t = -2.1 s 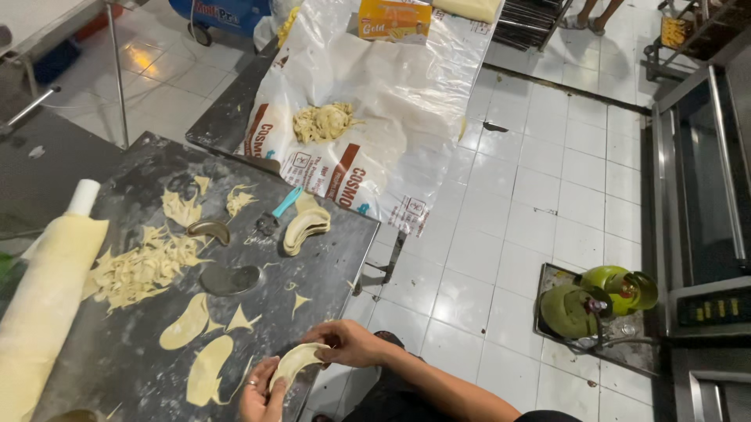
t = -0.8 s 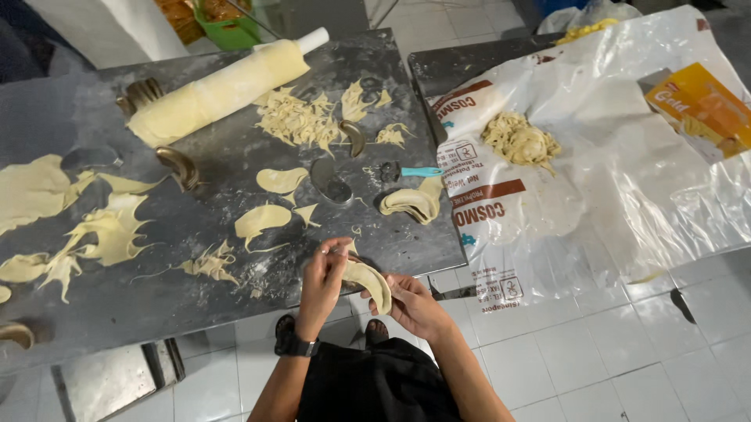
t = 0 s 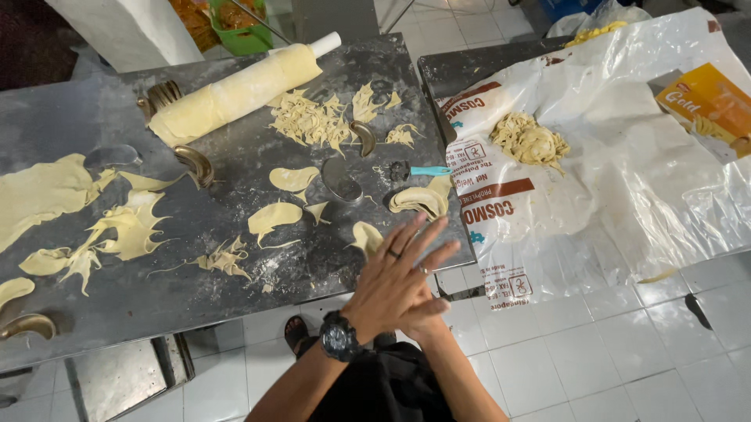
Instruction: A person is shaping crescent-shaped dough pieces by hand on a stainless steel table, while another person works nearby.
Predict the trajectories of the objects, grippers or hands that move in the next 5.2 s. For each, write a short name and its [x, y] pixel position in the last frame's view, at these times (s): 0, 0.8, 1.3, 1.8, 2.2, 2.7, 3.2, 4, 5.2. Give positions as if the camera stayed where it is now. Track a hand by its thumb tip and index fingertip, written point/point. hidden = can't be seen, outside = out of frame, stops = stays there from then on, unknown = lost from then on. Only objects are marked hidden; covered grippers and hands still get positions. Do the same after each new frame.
dough-lined crescent mold: hidden [415, 238] [400, 268] [396, 272] [370, 271] [414, 189] [410, 195] [412, 195] [279, 267]
stack of dough-lined crescent molds: [417, 202] [417, 202] [417, 202] [417, 202] [417, 202] [417, 202] [412, 200] [413, 201] [282, 269]
left hand: [452, 310]/[460, 241] [400, 263]/[393, 210] [379, 208]/[363, 169] [379, 247]/[388, 238] [355, 274]/[355, 255] [306, 302]/[297, 278] [277, 307]/[275, 291] [260, 306]/[262, 291] [194, 306]/[207, 295]
right hand: [372, 291]/[356, 283] [413, 269]/[402, 258] [403, 284]/[386, 262] [416, 287]/[398, 286] [386, 276]/[389, 275] [438, 190]/[441, 193] [424, 196]/[445, 180] [422, 206]/[426, 187] [293, 278]/[292, 258]

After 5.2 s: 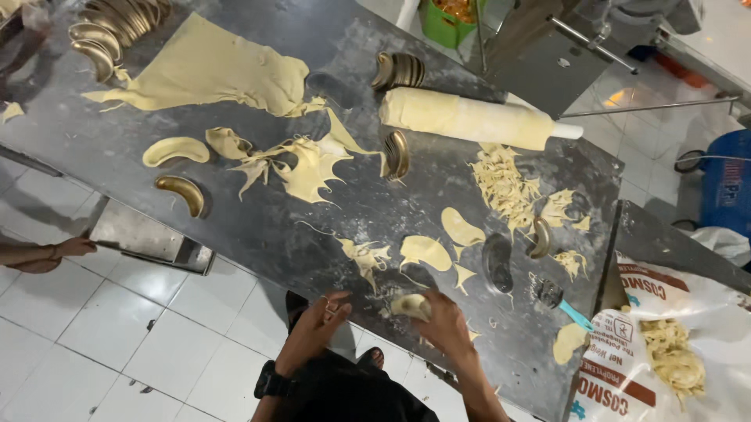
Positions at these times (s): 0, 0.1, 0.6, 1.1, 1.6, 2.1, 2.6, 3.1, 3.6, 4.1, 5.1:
dough-lined crescent mold: [411, 305] [387, 276] [444, 176] [447, 186] stops
stack of dough-lined crescent molds: [411, 308] [386, 279] [437, 180] [441, 188] stops
crescent metal mold: hidden hidden hidden [399, 151] [354, 208] [356, 222] [373, 235] [406, 224] [376, 232] [374, 233] [362, 241]
crescent dough cutout: [460, 229] [460, 229] [460, 229] [460, 229] [460, 229] [460, 229] [463, 229] [487, 222] [390, 234] [377, 229] [363, 237]
left hand: [349, 307]/[351, 294] [332, 296]/[337, 288] [240, 241]/[254, 241] [233, 220]/[254, 221] [255, 228]/[265, 233] [331, 223]/[335, 209] [358, 231]/[356, 228] [408, 226]/[408, 217] [386, 227]/[370, 227] [357, 232]/[351, 235] [343, 230]/[340, 227]
right hand: [414, 322]/[420, 301] [389, 291]/[395, 268] [430, 185]/[457, 181] [402, 161]/[408, 168] [356, 219]/[358, 217] [440, 265]/[455, 247] [468, 241]/[474, 249] [493, 223]/[486, 221] [386, 248]/[385, 248] [395, 239]/[401, 236] [379, 254]/[386, 254]

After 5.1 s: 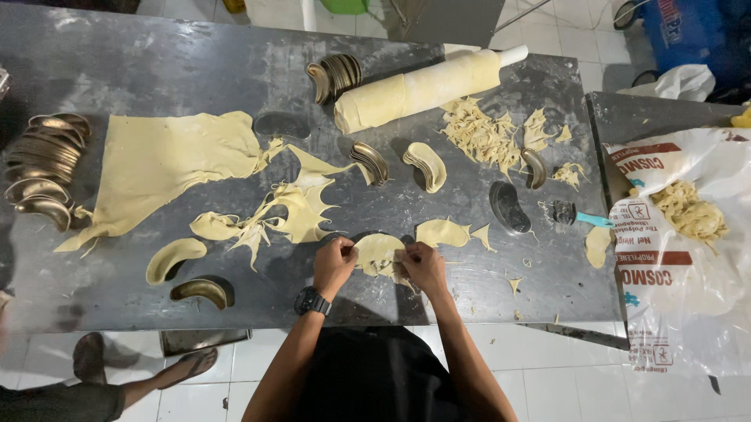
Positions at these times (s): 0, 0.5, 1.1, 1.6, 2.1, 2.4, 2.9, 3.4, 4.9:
crescent metal mold: [378, 250] [378, 253] [372, 262] [367, 268] [368, 268] [370, 275] [373, 279] [381, 294] [353, 279]
crescent dough cutout: [378, 247] [378, 251] [372, 260] [367, 267] [368, 267] [370, 274] [373, 277] [381, 292] [353, 276]
left hand: [357, 249]/[352, 247] [360, 254]/[354, 252] [357, 261]/[354, 258] [354, 263]/[352, 266] [353, 262]/[352, 265] [364, 268]/[357, 276] [366, 274]/[359, 278] [371, 282]/[372, 286] [332, 276]/[332, 278]
right hand: [399, 253]/[404, 249] [398, 258]/[401, 252] [388, 261]/[395, 259] [379, 263]/[383, 264] [385, 263]/[381, 262] [378, 270]/[382, 271] [378, 273]/[381, 268] [390, 283]/[391, 279] [370, 276]/[376, 276]

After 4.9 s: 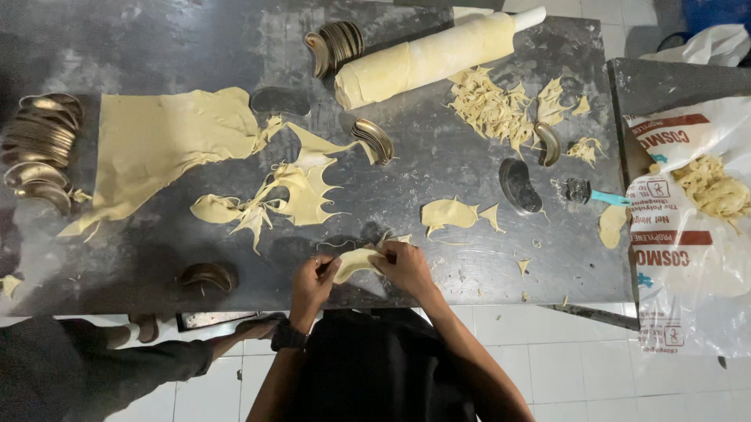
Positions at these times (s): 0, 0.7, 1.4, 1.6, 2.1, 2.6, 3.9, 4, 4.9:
crescent metal mold: [357, 263] [328, 260] [326, 260] [323, 259] [319, 257] [317, 257] [324, 259] [326, 259] [334, 255]
crescent dough cutout: [357, 260] [328, 258] [326, 258] [322, 257] [318, 255] [317, 255] [322, 258] [324, 256] [333, 253]
left hand: [335, 260]/[335, 261] [299, 260]/[301, 252] [307, 279]/[297, 279] [312, 281]/[309, 271] [320, 280]/[320, 273] [317, 276]/[313, 274] [322, 278]/[320, 273] [322, 277]/[320, 272] [330, 278]/[332, 270]
right hand: [375, 259]/[381, 259] [396, 246]/[391, 238] [393, 242]/[390, 229] [338, 270]/[333, 259] [326, 261]/[324, 260] [318, 262]/[320, 267] [338, 265]/[337, 261] [338, 265]/[335, 260] [347, 263]/[345, 260]

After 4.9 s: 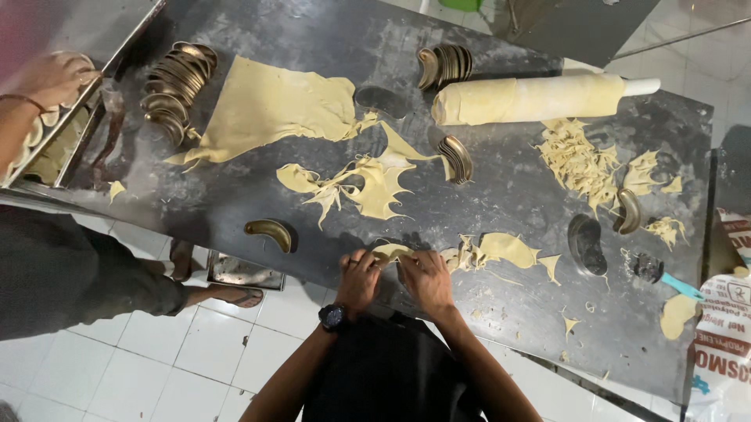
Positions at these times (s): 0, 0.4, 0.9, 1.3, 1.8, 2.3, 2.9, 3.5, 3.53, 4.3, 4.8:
crescent metal mold: [391, 253] [389, 253] [385, 256] [386, 255] [390, 254] [400, 256] [404, 257] [406, 257] [406, 257] [394, 257] [390, 258]
crescent dough cutout: [391, 251] [389, 251] [386, 253] [386, 253] [390, 251] [400, 254] [404, 255] [406, 254] [407, 254] [394, 255] [390, 255]
left hand: [380, 273]/[384, 267] [378, 275]/[388, 264] [367, 276]/[368, 265] [370, 279]/[374, 273] [375, 277]/[376, 275] [390, 268]/[395, 257] [397, 270]/[405, 265] [412, 270]/[410, 271] [411, 270]/[410, 272] [378, 274]/[369, 276] [376, 257]/[368, 254]
right hand: [401, 265]/[401, 261] [397, 264]/[396, 261] [399, 264]/[397, 261] [398, 263]/[395, 260] [399, 262]/[398, 261] [427, 260]/[424, 257] [415, 271]/[413, 262] [410, 269]/[412, 265] [410, 270]/[412, 265] [413, 271]/[412, 268] [408, 259]/[412, 255]

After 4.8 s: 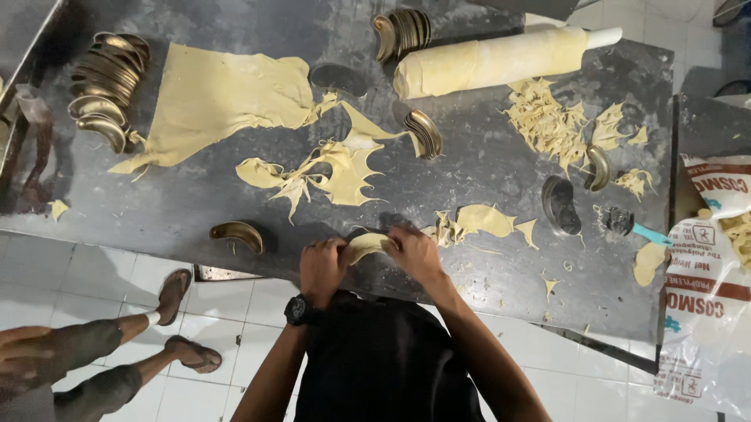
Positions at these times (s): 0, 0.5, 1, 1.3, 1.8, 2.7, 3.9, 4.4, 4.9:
crescent metal mold: [367, 245] [377, 242] [405, 251] [419, 257] [427, 249] [451, 260] [449, 275] [451, 272] [454, 260]
crescent dough cutout: [367, 243] [377, 240] [406, 247] [420, 254] [428, 246] [452, 258] [450, 272] [452, 269] [456, 258]
left hand: [353, 247]/[345, 244] [360, 243]/[353, 246] [403, 249]/[397, 243] [421, 256]/[412, 257] [417, 246]/[416, 240] [437, 233]/[446, 229] [432, 254]/[428, 256] [436, 252]/[429, 251] [435, 240]/[444, 235]
right hand: [386, 244]/[389, 239] [393, 242]/[401, 242] [413, 250]/[417, 254] [418, 257]/[420, 255] [442, 254]/[438, 256] [464, 256]/[443, 261] [466, 264]/[449, 280] [467, 264]/[445, 272] [469, 258]/[447, 266]

